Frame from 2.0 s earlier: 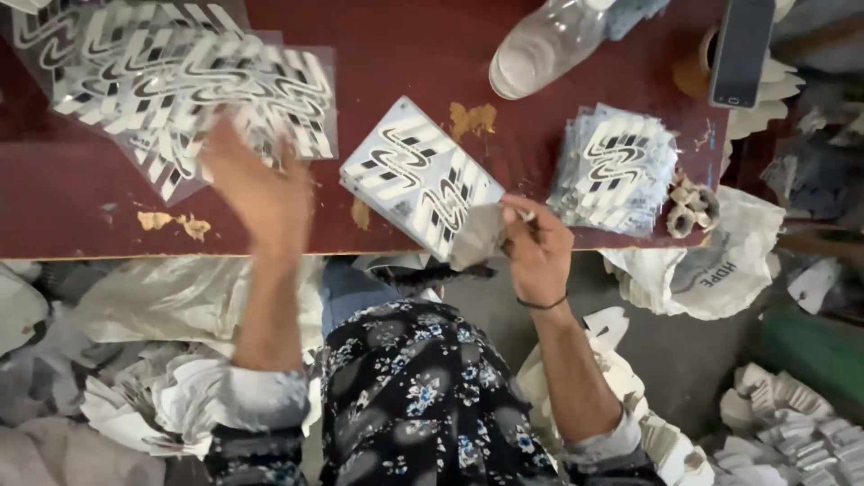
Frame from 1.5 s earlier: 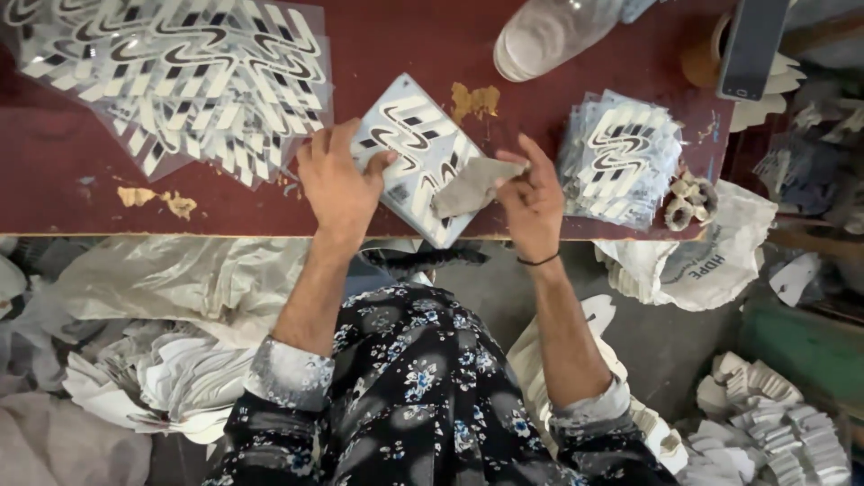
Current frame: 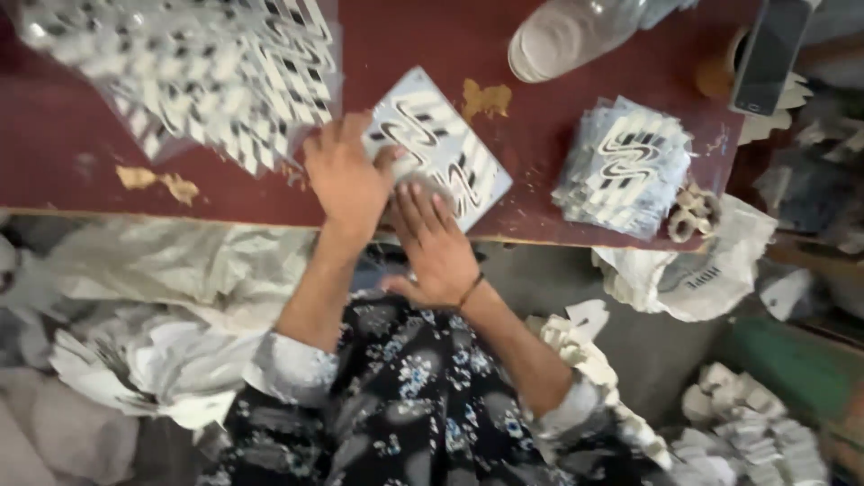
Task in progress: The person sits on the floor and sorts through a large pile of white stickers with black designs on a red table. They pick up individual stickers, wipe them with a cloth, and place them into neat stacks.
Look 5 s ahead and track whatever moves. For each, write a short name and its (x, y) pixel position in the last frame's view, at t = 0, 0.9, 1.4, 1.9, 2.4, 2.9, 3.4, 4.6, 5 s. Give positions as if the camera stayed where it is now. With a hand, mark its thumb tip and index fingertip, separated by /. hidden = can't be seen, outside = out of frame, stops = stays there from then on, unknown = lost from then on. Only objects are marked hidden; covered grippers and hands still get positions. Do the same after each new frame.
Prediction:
small grey cloth: (416, 189) (470, 237) (409, 201) (464, 146) (424, 251) (502, 232) (509, 233) (397, 183) (417, 227)
white and black sticker sheet: (435, 151) (422, 173) (288, 106) (288, 106) (288, 106) hidden hidden hidden hidden
white and black sticker sheet: hidden hidden (427, 157) (427, 157) (427, 157) (391, 118) (318, 80) (279, 95) (279, 95)
white and black sticker sheet: hidden hidden hidden hidden hidden hidden (426, 169) (424, 142) (427, 153)
left hand: (393, 150)/(360, 121) (348, 155)/(351, 136) (391, 158)/(359, 126) (389, 156)/(367, 129) (368, 147)/(369, 134) (309, 107)/(319, 103) (258, 85)/(250, 74) (379, 138)/(356, 138) (384, 141)/(357, 146)
right hand: (397, 262)/(410, 186) (490, 240)/(483, 219) (387, 261)/(422, 182) (404, 231)/(445, 149) (450, 266)/(429, 241) (509, 240)/(510, 221) (523, 242)/(522, 222) (387, 248)/(424, 144) (413, 285)/(413, 227)

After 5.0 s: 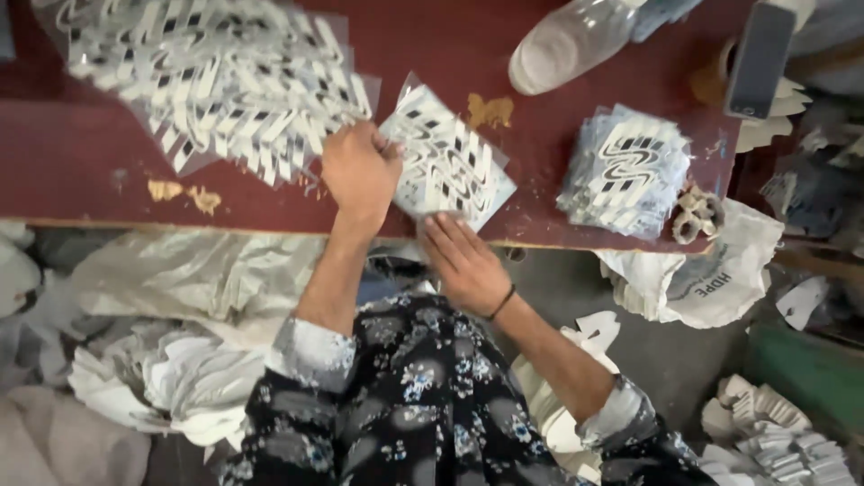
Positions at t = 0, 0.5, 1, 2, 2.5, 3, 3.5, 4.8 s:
small grey cloth: (432, 227) (469, 181) (429, 202) (478, 204) (477, 172) (490, 148) (452, 210) (530, 240)
white and black sticker sheet: (443, 155) (310, 92) (310, 92) hidden hidden hidden hidden hidden
white and black sticker sheet: hidden (440, 161) (440, 161) (309, 105) (312, 102) (312, 102) (312, 102) hidden
left hand: (401, 146)/(376, 150) (366, 143)/(319, 114) (408, 164)/(381, 139) (291, 119)/(241, 83) (409, 163)/(380, 128) (405, 162)/(376, 131) (406, 157)/(390, 132) (427, 234)/(423, 228)
right hand: (428, 283)/(429, 227) (485, 199)/(512, 153) (412, 274)/(433, 186) (489, 195)/(501, 163) (419, 249)/(461, 173) (421, 247)/(456, 159) (450, 256)/(435, 225) (542, 244)/(545, 228)

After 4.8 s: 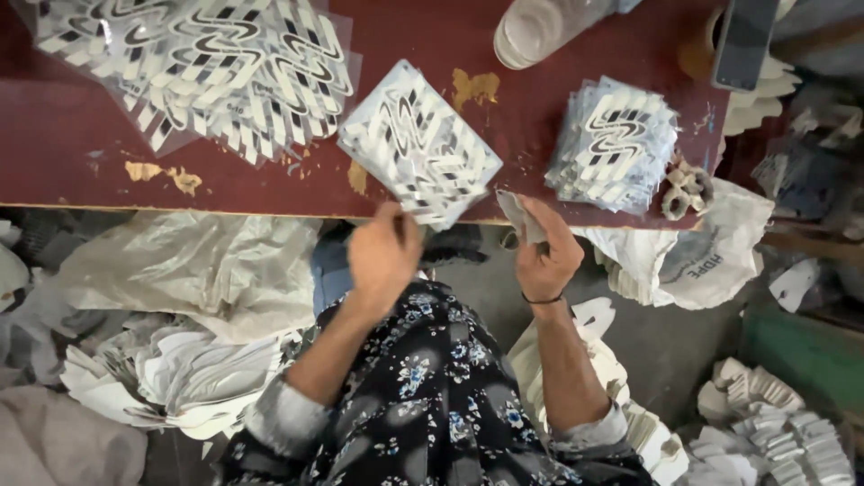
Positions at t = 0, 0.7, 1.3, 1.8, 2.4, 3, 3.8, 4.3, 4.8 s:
small grey cloth: (518, 216) (524, 201) (470, 140) (467, 128) (435, 196) (453, 134) (462, 135) (414, 164) (430, 228)
white and black sticker sheet: (421, 151) (427, 142) (425, 136) (425, 136) (433, 133) (293, 68) (296, 91) stops
left hand: (415, 213)/(411, 208) (384, 119)/(346, 87) (408, 113)/(380, 84) (403, 116)/(380, 107) (404, 107)/(382, 93) (353, 110)/(318, 73) (394, 134)/(368, 101) (389, 135)/(365, 107) (371, 127)/(374, 113)
right hand: (530, 220)/(532, 203) (538, 212)/(535, 189) (404, 237)/(425, 164) (394, 229)/(422, 137) (428, 245)/(424, 203) (451, 169)/(476, 124) (407, 223)/(455, 135) (388, 263)/(415, 178) (459, 259)/(428, 235)

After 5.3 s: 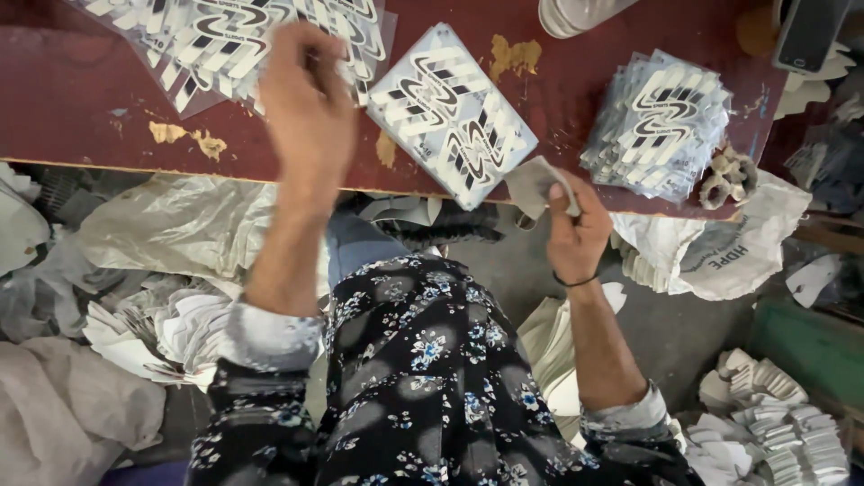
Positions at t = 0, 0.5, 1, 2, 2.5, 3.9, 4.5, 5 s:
small grey cloth: (537, 185) (531, 177) (543, 184) (538, 184) (537, 190) (539, 178) (507, 150) (560, 176)
white and black sticker sheet: (452, 116) (460, 111) (458, 114) (418, 83) (489, 102) (454, 98) (456, 108) (460, 110)
left hand: (344, 59)/(345, 51) (414, 103)/(412, 81) (413, 110)/(379, 64) (379, 64)/(361, 57) (461, 73)/(454, 17) (393, 85)/(400, 84) (418, 102)/(384, 62) (406, 76)/(393, 47)
right hand: (555, 185)/(554, 171) (545, 180)/(544, 166) (556, 186)/(558, 172) (553, 191)/(556, 178) (549, 190)/(551, 175) (541, 168)/(546, 161) (522, 149)/(530, 128) (570, 181)/(579, 168)

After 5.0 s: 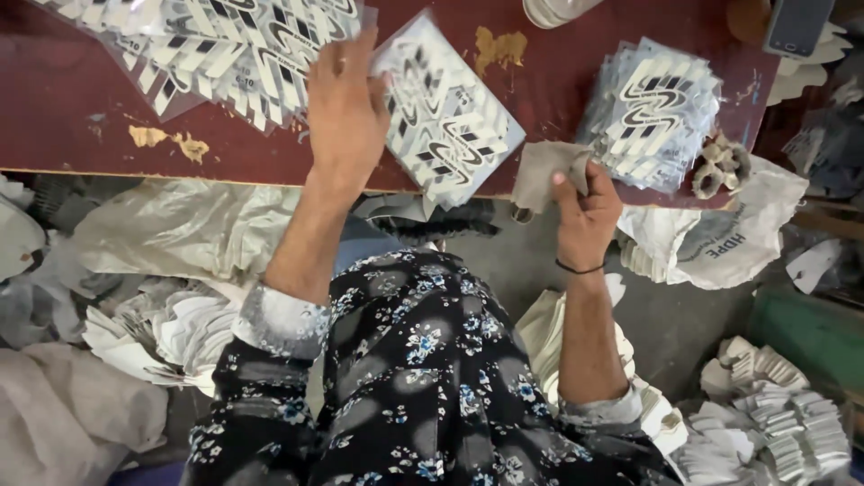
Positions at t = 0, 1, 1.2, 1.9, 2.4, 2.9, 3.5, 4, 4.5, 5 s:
small grey cloth: (548, 173) (542, 185) (548, 190) (536, 184) (529, 178) (463, 140) (481, 103) (446, 150) (466, 109) (477, 135)
white and black sticker sheet: (443, 111) (389, 123) (398, 115) (388, 114) (419, 107) (438, 105) stops
left hand: (386, 79)/(372, 50) (449, 88)/(468, 48) (355, 124)/(307, 113) (365, 145)/(331, 146) (367, 111)/(333, 82) (404, 112)/(354, 55) (400, 117)/(368, 68) stops
right hand: (558, 177)/(567, 165) (554, 187)/(565, 173) (561, 192)/(571, 181) (547, 188)/(557, 177) (541, 181)/(549, 165) (431, 189)/(461, 130) (408, 200)/(452, 107) (440, 213)/(420, 179) (459, 160)/(464, 131) (423, 203)/(454, 130)

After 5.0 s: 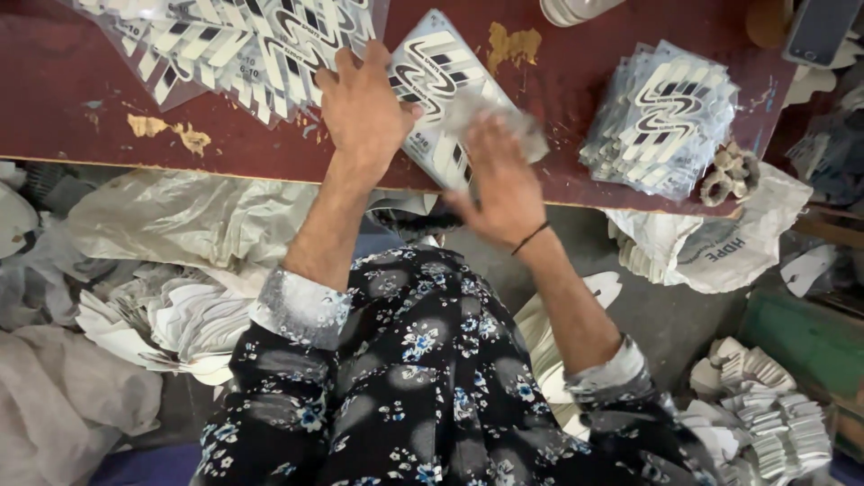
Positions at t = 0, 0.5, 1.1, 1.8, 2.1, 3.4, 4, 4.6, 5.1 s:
small grey cloth: (494, 128) (451, 149) (503, 143) (446, 132) (453, 158) hidden hidden hidden hidden
clear plastic bottle: (578, 9) (578, 9) (578, 9) (578, 9) (578, 9) (578, 9) outside outside (839, 1)
left hand: (416, 107)/(382, 55) (418, 101)/(381, 45) (419, 105)/(383, 51) (417, 105)/(379, 55) (416, 106)/(369, 49) (244, 97)/(194, 69) (176, 92)/(129, 70) (158, 105)/(120, 83) (190, 87)/(158, 68)
right hand: (435, 197)/(470, 123) (416, 211)/(427, 154) (518, 159)/(537, 150) (412, 208)/(445, 118) (427, 211)/(420, 168) unknown

